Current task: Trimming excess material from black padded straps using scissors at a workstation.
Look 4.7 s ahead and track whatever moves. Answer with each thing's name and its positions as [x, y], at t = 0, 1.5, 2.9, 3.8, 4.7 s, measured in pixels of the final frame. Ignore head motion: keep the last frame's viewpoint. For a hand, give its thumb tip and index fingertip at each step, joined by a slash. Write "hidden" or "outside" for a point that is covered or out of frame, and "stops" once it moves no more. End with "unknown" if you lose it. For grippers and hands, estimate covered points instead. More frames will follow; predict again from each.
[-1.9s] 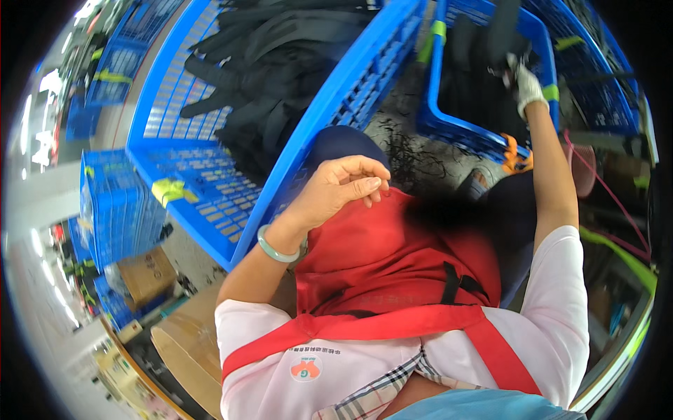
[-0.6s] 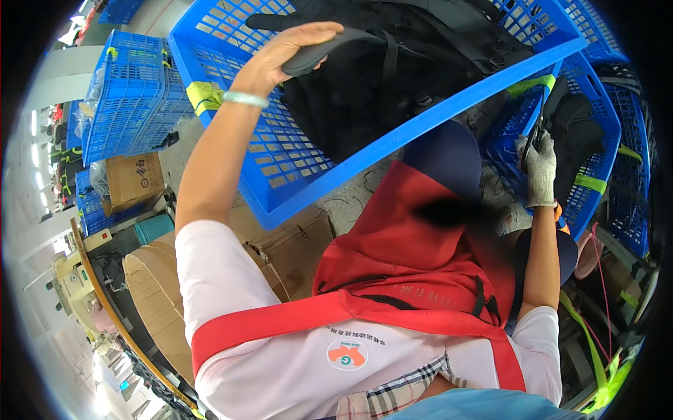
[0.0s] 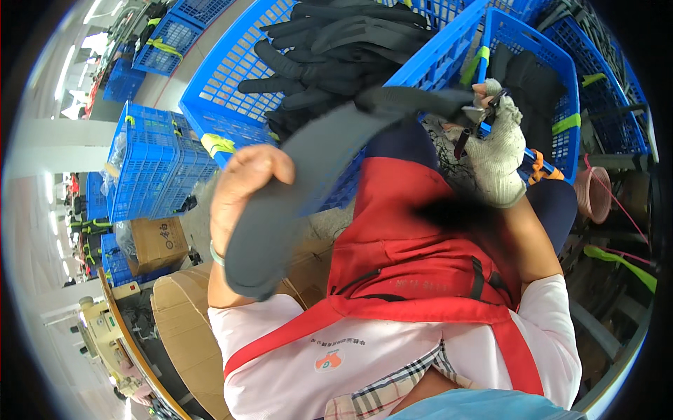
metal scissors with black handles: [483, 118] [454, 144] [458, 206] [454, 206] [449, 203]
black padded strap: [368, 108] [369, 109] [351, 92] [353, 99] [363, 100]
left hand: [253, 159]/[278, 180] [400, 147]/[410, 133] [419, 183]/[418, 162] stops
right hand: [450, 122]/[478, 91] [435, 159]/[431, 161] [449, 251]/[466, 202] [448, 233]/[454, 211] [440, 235]/[457, 202]

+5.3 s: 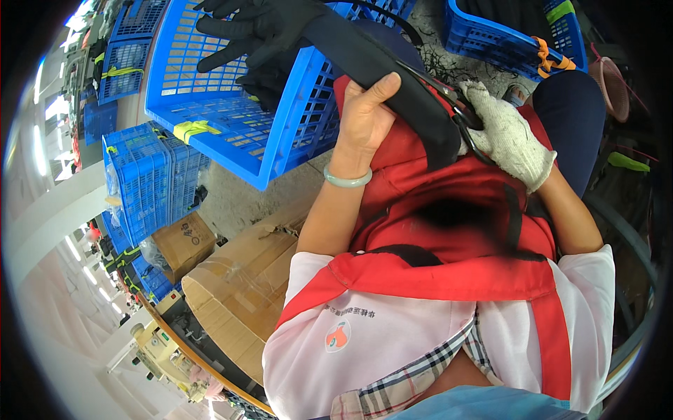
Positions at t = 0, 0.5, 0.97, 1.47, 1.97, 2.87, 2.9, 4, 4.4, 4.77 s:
metal scissors with black handles: [452, 99] [449, 95] [446, 89] [447, 91] [444, 93] [436, 85] [435, 85] [444, 89] [436, 86] [434, 84]
black padded strap: [311, 21] [313, 25] [311, 39] [313, 38] [317, 37] [330, 40] stops
left hand: [397, 80]/[391, 61] [394, 80]/[389, 62] [400, 80]/[391, 59] [400, 82]/[391, 62] [403, 86]/[395, 66] [387, 73]/[381, 54] [387, 73]/[381, 54] [383, 75]/[377, 55] [387, 77]/[380, 53] [379, 70]/[373, 52]
right hand: [452, 129]/[464, 91] [455, 129]/[457, 88] [459, 122]/[457, 80] [462, 127]/[459, 81] [460, 119]/[454, 82] [448, 119]/[450, 83] [448, 120]/[450, 83] [458, 128]/[456, 75] [445, 110]/[447, 80] [441, 107]/[445, 79]

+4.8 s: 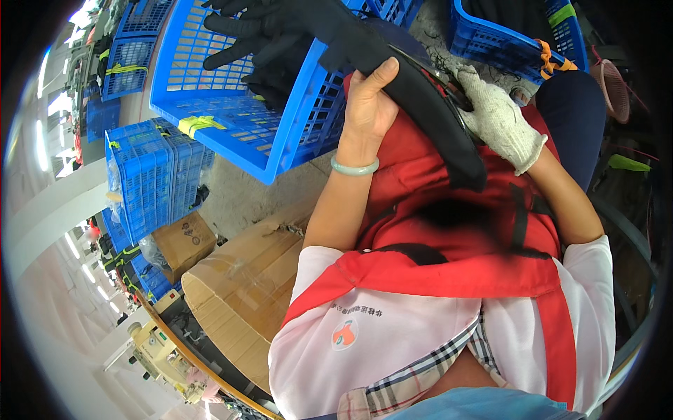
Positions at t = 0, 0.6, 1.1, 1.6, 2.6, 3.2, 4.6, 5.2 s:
metal scissors with black handles: [444, 82] [450, 73] [467, 96] [492, 87] [436, 37] [449, 39] [464, 115] [459, 109]
black padded strap: [345, 37] [353, 39] [397, 88] [428, 85] [483, 134] [479, 132] [446, 124] [437, 114]
left hand: [392, 65]/[387, 48] [402, 65]/[397, 49] [303, 58]/[296, 38] [358, 51]/[357, 41] [365, 60]/[375, 47] [349, 57]/[368, 46] [408, 106]/[401, 84] [392, 107]/[385, 88]
right hand: [451, 104]/[454, 77] [448, 81]/[452, 56] [487, 125]/[464, 72] [508, 111]/[487, 66] [435, 96]/[444, 83] [443, 87]/[441, 77] [460, 150]/[469, 102] [460, 136]/[463, 105]

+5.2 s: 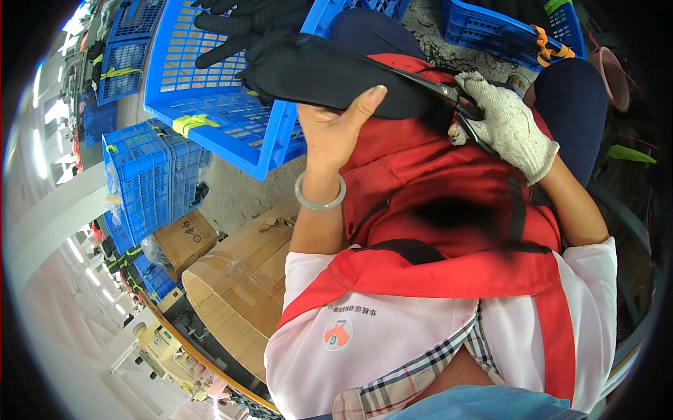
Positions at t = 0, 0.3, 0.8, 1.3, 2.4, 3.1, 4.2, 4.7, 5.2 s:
metal scissors with black handles: [450, 97] [444, 97] [441, 91] [432, 90] [430, 87] [432, 79] [446, 54] [456, 51] [488, 47]
black padded strap: [426, 103] [424, 116] [428, 122] [422, 126] [418, 127] [419, 124] [436, 108] [444, 101] [452, 95]
left hand: [379, 98]/[371, 79] [376, 90]/[365, 73] [386, 97]/[375, 81] [366, 94]/[357, 72] [357, 81]/[348, 64] [366, 67]/[359, 50] [392, 32]/[390, 23] unknown
right hand: [452, 124]/[455, 93] [442, 128]/[446, 90] [443, 117]/[444, 84] [431, 130]/[435, 75] [426, 127]/[432, 71] [439, 136]/[439, 65] [448, 108]/[452, 49] [460, 97]/[465, 67] [494, 95]/[490, 52]

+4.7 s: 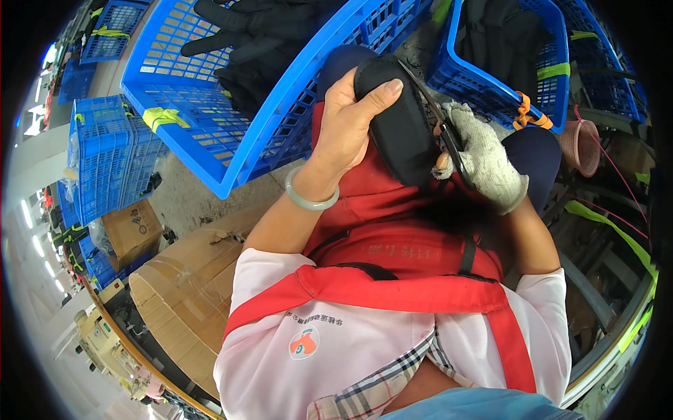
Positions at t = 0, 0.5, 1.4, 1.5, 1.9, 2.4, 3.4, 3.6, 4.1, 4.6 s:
metal scissors with black handles: [440, 115] [472, 118] [501, 135] [504, 136] [521, 134] [519, 143] [520, 147] [526, 150] [532, 158] [534, 148]
black padded strap: [416, 170] [425, 165] [428, 175] [429, 176] [429, 177] [431, 185] [431, 188] [432, 190] [438, 197] [439, 200]
right hand: [430, 161]/[443, 130] [462, 165]/[471, 121] [497, 170]/[505, 140] [499, 184]/[502, 135] [510, 189]/[529, 128] [515, 191]/[528, 128] [517, 189]/[530, 134] [523, 191]/[531, 137] [546, 194]/[543, 149] [546, 180]/[554, 127]

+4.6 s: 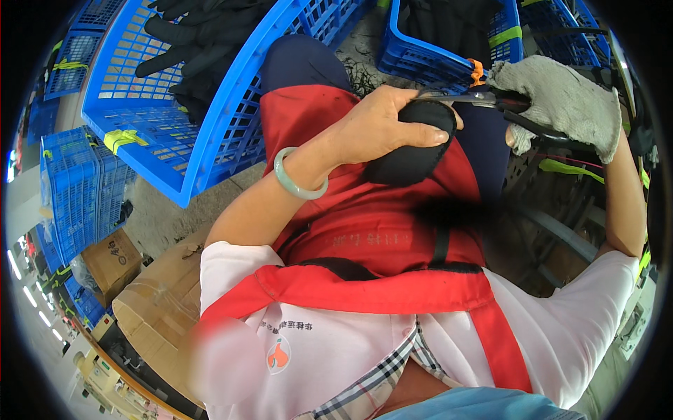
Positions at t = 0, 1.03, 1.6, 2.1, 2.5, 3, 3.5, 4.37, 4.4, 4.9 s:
metal scissors with black handles: [489, 101] [466, 101] [462, 72] [546, 99] [417, 83] [391, 105] [395, 107] [399, 117] [399, 117] [400, 91]
black padded strap: [395, 168] [388, 161] [392, 153] outside [218, 19] [220, 30] [224, 30] [240, 32] [240, 32] [263, 35]
left hand: [444, 141]/[452, 127] [416, 104]/[419, 91] [424, 82]/[429, 74] [487, 119]/[487, 87] [339, 53]/[325, 27] [354, 72]/[338, 39] [348, 77]/[337, 48] [363, 98]/[356, 77] [362, 99]/[356, 77] [347, 76]/[356, 66]
right hand: [508, 130]/[506, 76] [476, 126]/[473, 89] [455, 115]/[452, 82] [541, 71]/[573, 60] [407, 112]/[402, 88] [379, 163]/[402, 104] [390, 147]/[403, 122] [395, 162]/[408, 121] [394, 160]/[408, 121] [387, 124]/[383, 89]

